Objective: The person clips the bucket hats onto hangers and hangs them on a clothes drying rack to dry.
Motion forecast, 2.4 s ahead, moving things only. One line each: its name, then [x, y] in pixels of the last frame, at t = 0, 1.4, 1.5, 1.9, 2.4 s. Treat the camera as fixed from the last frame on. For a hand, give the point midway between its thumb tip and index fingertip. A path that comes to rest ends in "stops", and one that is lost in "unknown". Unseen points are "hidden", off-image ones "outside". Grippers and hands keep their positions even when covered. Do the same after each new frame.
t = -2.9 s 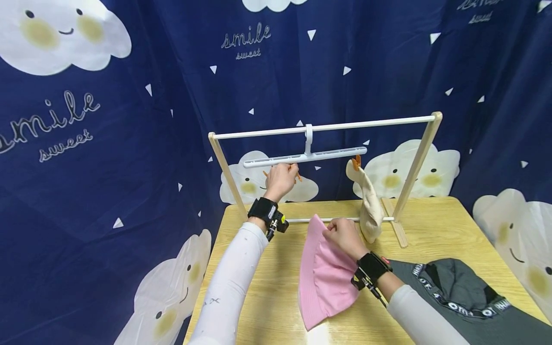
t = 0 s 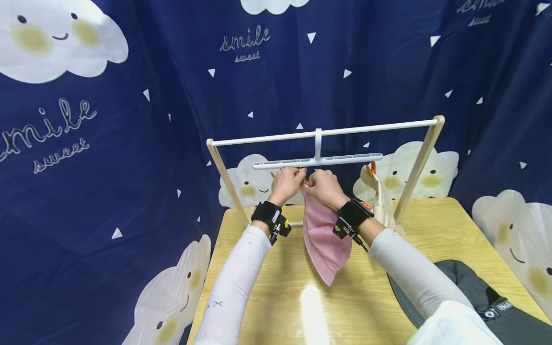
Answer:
pink bucket hat: [326, 238] [309, 220] [309, 220] [305, 211] [305, 209]
left hand: [303, 176] [305, 179] [304, 180] [299, 186] [285, 168]
right hand: [311, 190] [311, 197] [312, 199] [318, 209] [369, 242]

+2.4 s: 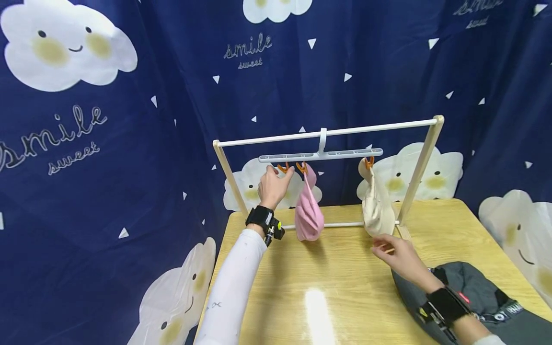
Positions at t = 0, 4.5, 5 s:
dark gray bucket hat with lettered band: [476, 301] [350, 275] [311, 284]
right hand: [374, 244] [394, 241] [348, 237]

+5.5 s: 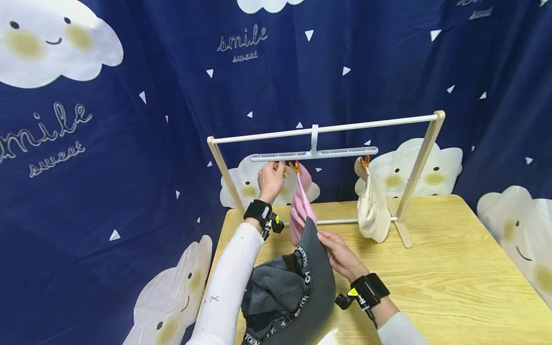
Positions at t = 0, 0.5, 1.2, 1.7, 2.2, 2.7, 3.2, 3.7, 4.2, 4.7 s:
dark gray bucket hat with lettered band: [289, 292] [275, 297] [264, 296] [273, 275] [260, 257] [259, 248] [260, 246] [262, 246] [262, 245] [270, 240]
left hand: [283, 167] [283, 168] [283, 168] [283, 170] [281, 170] [277, 172] stops
right hand: [316, 235] [296, 239] [285, 232] [280, 210] [285, 199] [284, 193] [280, 190] [285, 191] [285, 195] [271, 208]

